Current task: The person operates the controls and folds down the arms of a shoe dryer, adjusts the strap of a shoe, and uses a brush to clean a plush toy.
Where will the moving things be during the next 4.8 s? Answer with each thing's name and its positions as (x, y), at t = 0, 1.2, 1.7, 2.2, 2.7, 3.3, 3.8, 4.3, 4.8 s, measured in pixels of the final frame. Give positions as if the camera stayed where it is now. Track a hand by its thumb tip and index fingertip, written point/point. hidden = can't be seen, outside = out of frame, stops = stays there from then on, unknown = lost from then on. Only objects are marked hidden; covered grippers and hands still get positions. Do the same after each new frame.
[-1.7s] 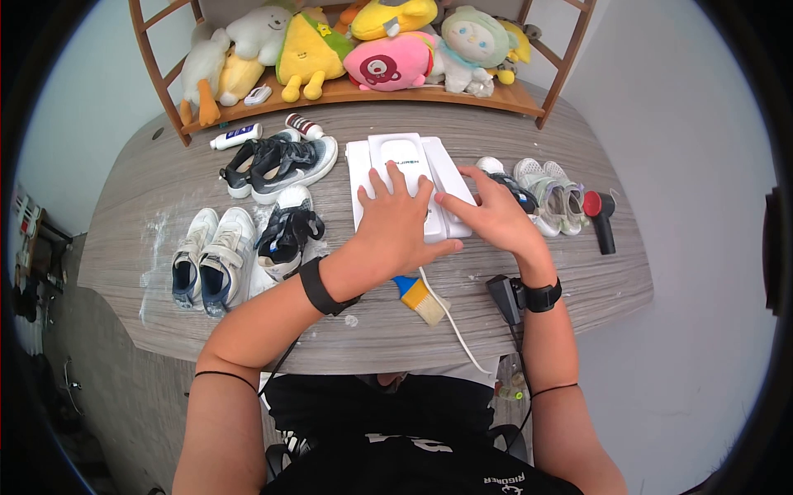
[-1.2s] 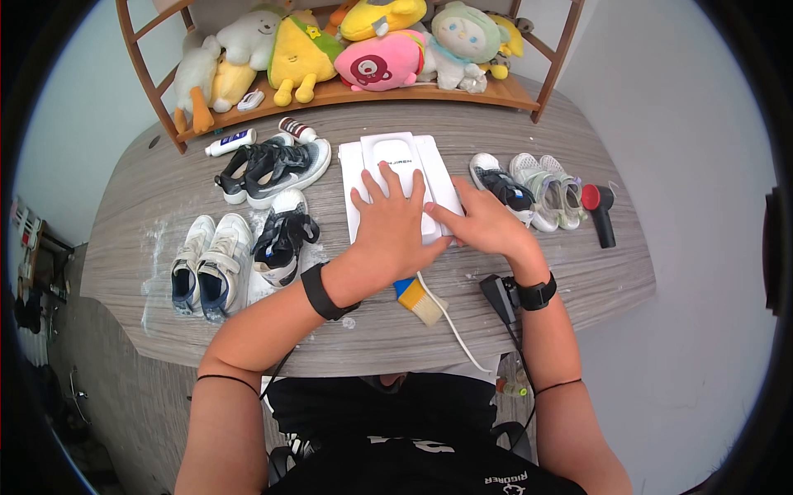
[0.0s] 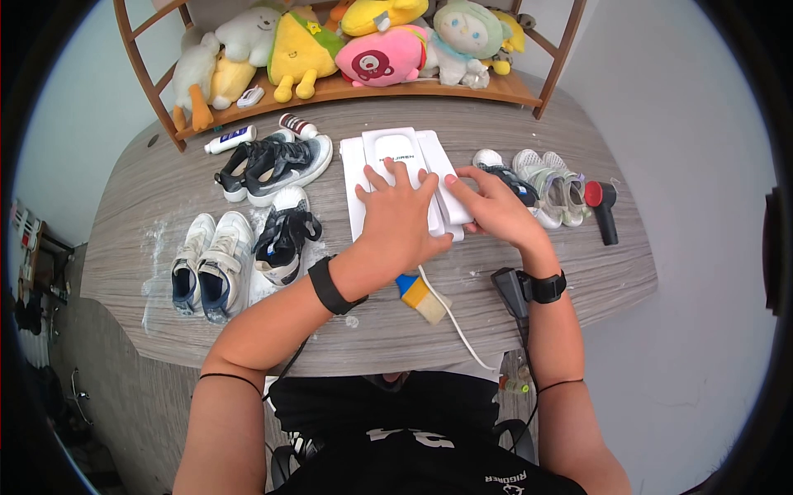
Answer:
white shoe dryer: (399, 184) (397, 186) (394, 188) (390, 187) (385, 183) (376, 185) (371, 185) (380, 185) (381, 185)
left hand: (440, 240)/(422, 176) (448, 236)/(400, 164) (434, 241)/(395, 165) (431, 241)/(395, 166) (437, 242)/(401, 176) (438, 242)/(407, 183) (438, 241)/(407, 183) (441, 241)/(399, 179) (441, 243)/(399, 185)
right hand: (446, 181)/(452, 182) (438, 188)/(449, 195) (449, 244)/(438, 166) (448, 227)/(431, 172) (445, 227)/(420, 173) (441, 204)/(419, 153) (414, 178)/(407, 146) (419, 157)/(430, 156) (419, 123)/(423, 128)

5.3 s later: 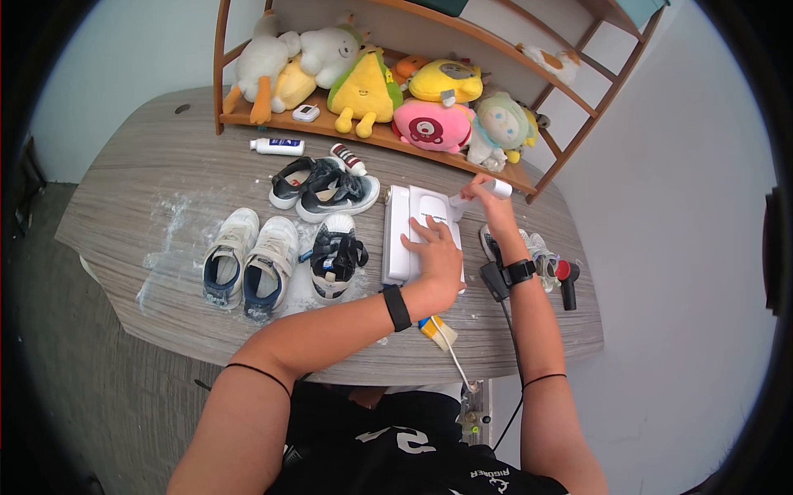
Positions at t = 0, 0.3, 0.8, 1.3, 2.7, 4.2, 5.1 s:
white shoe dryer: (421, 234) (426, 234) (428, 237) (429, 238) (434, 244) (445, 211) (444, 203)
left hand: (457, 287)/(434, 237) (456, 288)/(433, 237) (453, 289)/(434, 230) (454, 288)/(436, 228) (416, 288)/(434, 231) (432, 249)/(444, 209) (382, 304)/(396, 269)
right hand: (467, 190)/(468, 193) (467, 192)/(468, 196) (470, 192)/(463, 200) (465, 237)/(460, 212) (429, 263)/(451, 226) (440, 254)/(463, 218) (432, 296)/(446, 267)

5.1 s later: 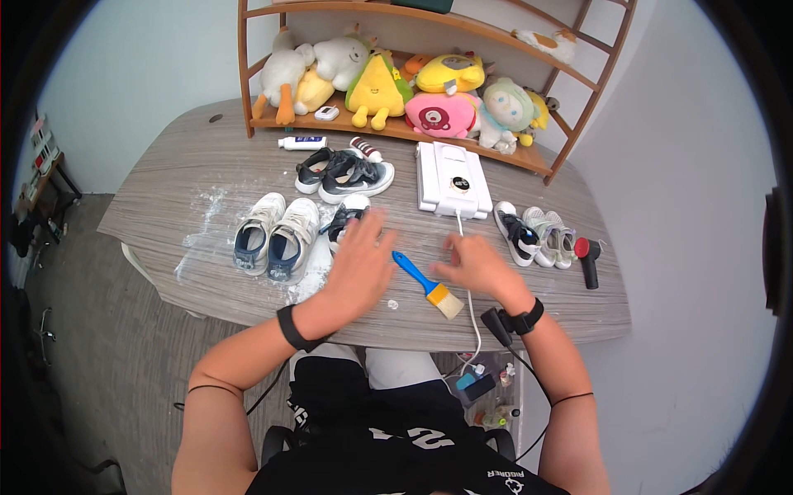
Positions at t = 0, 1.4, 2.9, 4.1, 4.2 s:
black strap shoe with white toe cap: (346, 224) (410, 271) (419, 266) stops
left hand: (387, 266)/(398, 232) (400, 291)/(380, 277) (407, 275)/(404, 279) (417, 277)/(409, 278) (416, 280)/(408, 279)
right hand: (438, 262)/(453, 236) (427, 288)/(425, 278) (429, 254)/(426, 250) (429, 258)/(432, 256) (428, 259)/(432, 256)

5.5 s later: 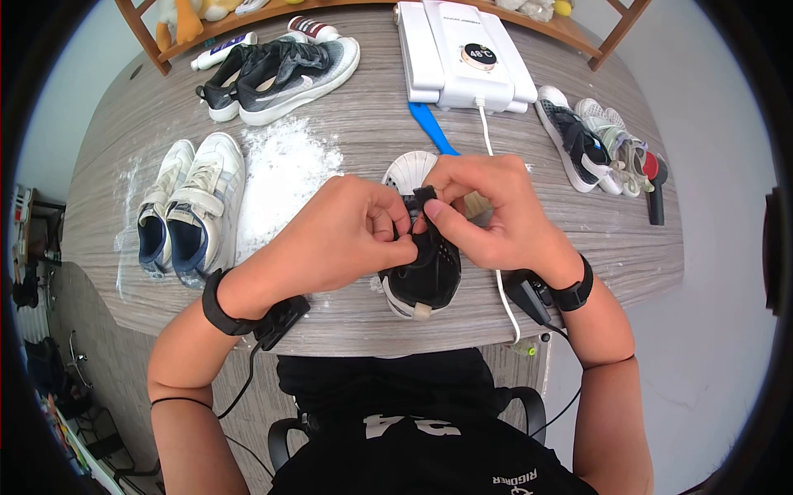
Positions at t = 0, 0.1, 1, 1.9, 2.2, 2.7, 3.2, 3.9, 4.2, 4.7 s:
left hand: (401, 250)/(394, 245) (400, 249)/(395, 246) (399, 238)/(399, 241) (402, 233)/(407, 242) (403, 234)/(407, 239) (397, 223)/(404, 229) (396, 226)/(405, 221) (399, 230)/(400, 232) stops
right hand: (434, 209)/(443, 205) (436, 210)/(444, 206) (435, 220)/(430, 215) (421, 214)/(420, 203) (419, 221)/(415, 213) (422, 216)/(410, 200) (432, 234)/(421, 215) (442, 245)/(432, 228) (441, 243)/(430, 226) (435, 238)/(419, 219)

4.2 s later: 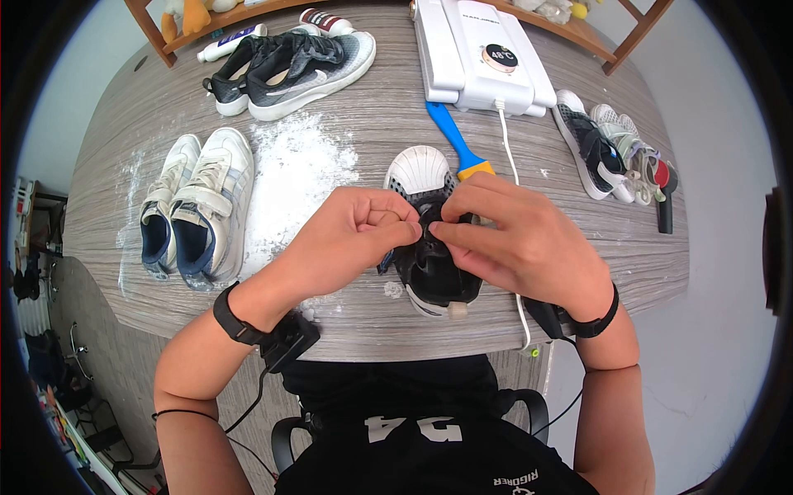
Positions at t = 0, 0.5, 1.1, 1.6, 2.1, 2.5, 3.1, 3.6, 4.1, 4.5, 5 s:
black strap shoe with white toe cap: (430, 235) (428, 234) (429, 234) (430, 233) (432, 231) (430, 233) (425, 237) (421, 238) (425, 268) (423, 273) (422, 274)
left hand: (416, 233)/(415, 238) (417, 232)/(418, 234) (416, 236)/(415, 237) (417, 234)/(418, 239) (407, 234)/(414, 235) (418, 233)/(410, 237) (403, 242)/(403, 239) (398, 246)/(396, 241) (405, 277)/(397, 269) (397, 286)/(398, 275) unknown
right hand: (459, 251)/(450, 233) (454, 245)/(439, 226) (457, 253)/(439, 234) (447, 244)/(451, 236) (446, 238)/(455, 234) (447, 242)/(450, 233) (438, 250)/(440, 237) (436, 238)/(428, 222) (441, 262)/(435, 247) (438, 280)/(437, 262) (435, 280)/(435, 262)

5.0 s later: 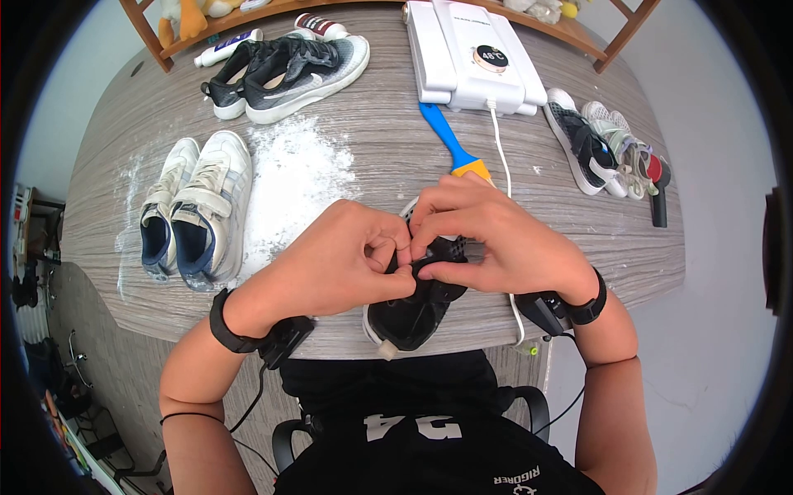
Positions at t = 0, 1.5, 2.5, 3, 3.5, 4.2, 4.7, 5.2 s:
black strap shoe with white toe cap: (419, 270) (419, 269) (408, 261) (412, 233) (415, 234) hidden hidden hidden
right hand: (431, 275)/(431, 257) (424, 273)/(429, 261) (421, 250)/(425, 235) (453, 237)/(446, 232) (460, 290)/(442, 305) (459, 321)/(433, 346) (453, 310)/(467, 308) (500, 241)/(480, 217)

